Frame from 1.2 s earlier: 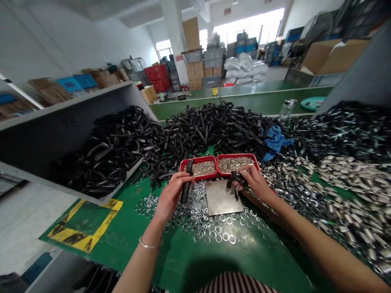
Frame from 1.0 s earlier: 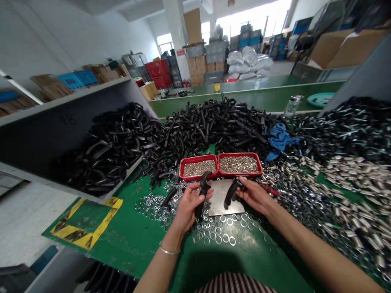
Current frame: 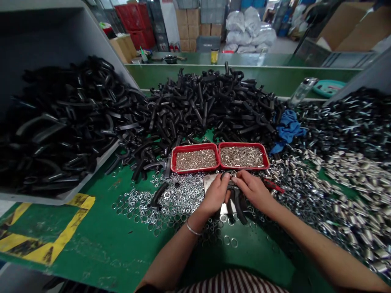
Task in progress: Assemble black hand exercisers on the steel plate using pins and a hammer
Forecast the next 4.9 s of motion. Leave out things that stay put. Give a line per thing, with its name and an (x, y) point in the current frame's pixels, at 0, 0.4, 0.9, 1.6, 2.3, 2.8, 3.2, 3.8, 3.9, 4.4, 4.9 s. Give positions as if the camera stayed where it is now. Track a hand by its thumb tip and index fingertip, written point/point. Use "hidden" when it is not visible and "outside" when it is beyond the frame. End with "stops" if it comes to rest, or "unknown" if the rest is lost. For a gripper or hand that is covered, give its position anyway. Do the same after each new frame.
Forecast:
black hand exerciser (handle with spring): (237, 203) (236, 203) (234, 192) (227, 203) (225, 200) (225, 200) (225, 200) (225, 200) (225, 200) (228, 198) (230, 199)
black hooked handle: (229, 203) (227, 203) (232, 187) hidden hidden hidden hidden hidden hidden hidden hidden
wooden-handled hammer: (282, 221) (282, 221) (282, 221) (282, 221) (282, 221) hidden hidden hidden hidden (262, 198) (264, 192)
left hand: (229, 174)/(232, 183) (227, 177)/(231, 178) (244, 204)/(237, 182) (237, 198)/(228, 188) (232, 156)/(230, 156) (230, 155)/(229, 156) (219, 178)/(220, 178) (219, 184)/(218, 183) (223, 187)/(221, 187) (228, 190)/(223, 190) (233, 198)/(227, 189)
right hand: (233, 179)/(237, 184) (236, 183)/(235, 183) (235, 189)/(234, 193) (240, 163)/(239, 163) (244, 155)/(242, 156) (241, 184)/(241, 186) (236, 183)/(238, 185) (234, 184)/(237, 186) (237, 185)/(237, 185) (265, 203)/(268, 204) (267, 197)/(268, 204)

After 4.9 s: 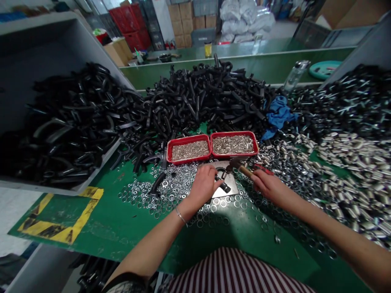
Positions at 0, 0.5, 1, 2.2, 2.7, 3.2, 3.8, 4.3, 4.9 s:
black hand exerciser (handle with spring): (221, 183) (218, 167) (218, 181) stops
wooden-handled hammer: (246, 171) (260, 171) (238, 177) (255, 179) stops
red-handled screwdriver: (265, 169) (265, 169) (265, 169) (281, 155) (225, 159) (225, 159) (223, 149) (234, 175) (239, 177)
left hand: (223, 182)/(217, 174) (211, 179)/(218, 165) (215, 186)/(213, 175) (215, 184)/(212, 174) (215, 184)/(209, 175) (214, 184)/(208, 176) (215, 184)/(208, 175) (192, 154)/(193, 154) (185, 151)/(188, 151)
right hand: (252, 177)/(254, 184) (264, 179)/(262, 183) (242, 183)/(242, 186) (282, 160)/(285, 163) (220, 162)/(222, 161) (220, 163)/(222, 162) (218, 152)/(219, 154) (238, 173)/(241, 170) (197, 148)/(198, 150)

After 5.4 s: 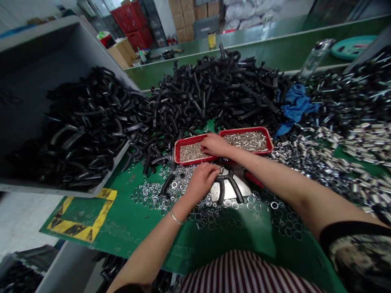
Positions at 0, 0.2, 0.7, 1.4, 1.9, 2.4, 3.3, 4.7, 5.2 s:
wooden-handled hammer: (272, 182) (272, 182) (272, 182) (272, 182) (271, 179) (254, 178) (261, 174) (236, 168) (276, 164)
left hand: (216, 168)/(217, 169) (226, 178)/(224, 179) (224, 178)/(222, 178) (218, 175)/(221, 172) (196, 151)/(197, 153) (204, 148)/(206, 149) (221, 163)/(223, 164) (227, 185)/(227, 182) (219, 190)/(215, 189)
right hand: (205, 150)/(205, 150) (204, 149)/(205, 149) (221, 162)/(222, 164) (226, 177)/(226, 178) (275, 187)/(282, 186) (261, 185)/(255, 182) (261, 176)/(255, 181) (240, 166)/(246, 171) unknown

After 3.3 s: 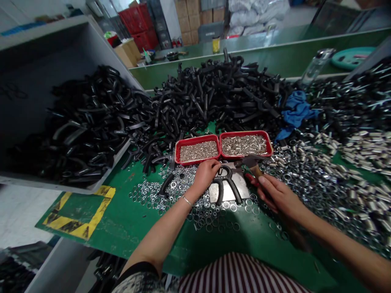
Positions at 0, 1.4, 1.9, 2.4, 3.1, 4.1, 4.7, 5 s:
black hand exerciser (handle with spring): (226, 182) (231, 182) (224, 188) (137, 217) (140, 216) stops
wooden-handled hammer: (260, 176) (239, 167) (276, 164) (316, 160) (346, 187) stops
curved black plastic handle: (166, 182) (166, 182) (166, 182) (166, 182) hidden (195, 190) (201, 180) (216, 185)
small metal spring: hidden hidden hidden hidden hidden (242, 180) (233, 186) (231, 186)
left hand: (220, 164)/(222, 166) (225, 186)/(226, 183) (217, 191)/(214, 190) (129, 224)/(128, 216) (132, 176)/(127, 167) (188, 189)/(196, 182) (204, 180)/(207, 176) (229, 186)/(229, 182)
right hand: (259, 179)/(253, 184) (239, 168)/(245, 173) unknown

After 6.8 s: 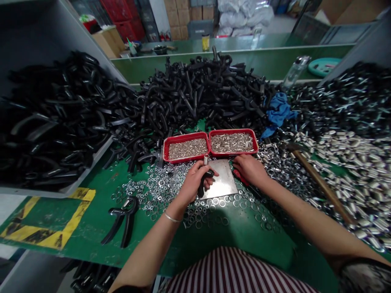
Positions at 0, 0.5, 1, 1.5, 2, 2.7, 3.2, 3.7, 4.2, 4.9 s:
curved black plastic handle: (205, 180) (217, 173) (216, 175) (215, 176) (214, 179) (213, 182) (215, 173) (213, 177) (215, 177) (211, 182)
left hand: (209, 163)/(207, 168) (220, 164)/(221, 165) (217, 166)/(216, 168) (216, 168)/(216, 172) (214, 159)/(213, 165) (211, 162)/(214, 166) (219, 170)/(217, 171) (213, 166)/(216, 167) (218, 171)/(217, 172) (210, 170)/(210, 171)
right hand: (236, 164)/(235, 164) (225, 169)/(226, 170) (224, 178)/(222, 174) (230, 180)/(225, 181) (283, 131)/(282, 130) (227, 176)/(224, 171) (221, 170)/(224, 188) (216, 176)/(219, 185) (221, 173)/(221, 192) (213, 183)/(217, 185)

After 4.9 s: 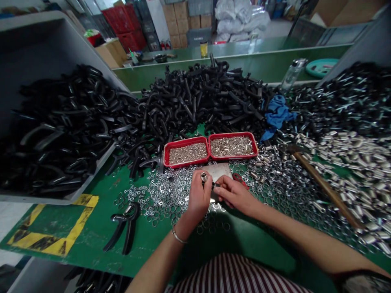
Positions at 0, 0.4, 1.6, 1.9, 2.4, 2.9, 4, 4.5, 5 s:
wooden-handled hammer: (319, 181) (319, 181) (326, 173) (266, 181) (250, 177) (244, 173) (267, 180) stops
curved black plastic handle: (211, 187) (221, 178) (215, 182) (215, 183) (215, 180) (214, 184) (217, 192) (221, 193) (224, 195)
left hand: (209, 176)/(210, 177) (223, 180)/(221, 181) (213, 171)/(211, 173) (214, 172)/(211, 176) (223, 188)/(215, 165) (221, 193)/(211, 171) (164, 127)/(163, 126) unknown
right hand: (213, 189)/(218, 190) (231, 184)/(230, 183) (312, 153)/(300, 162) (262, 183)/(262, 188) (250, 187)/(242, 179) (248, 178)/(246, 170) (224, 188)/(220, 182) (222, 179)/(215, 183) (224, 172)/(218, 177)

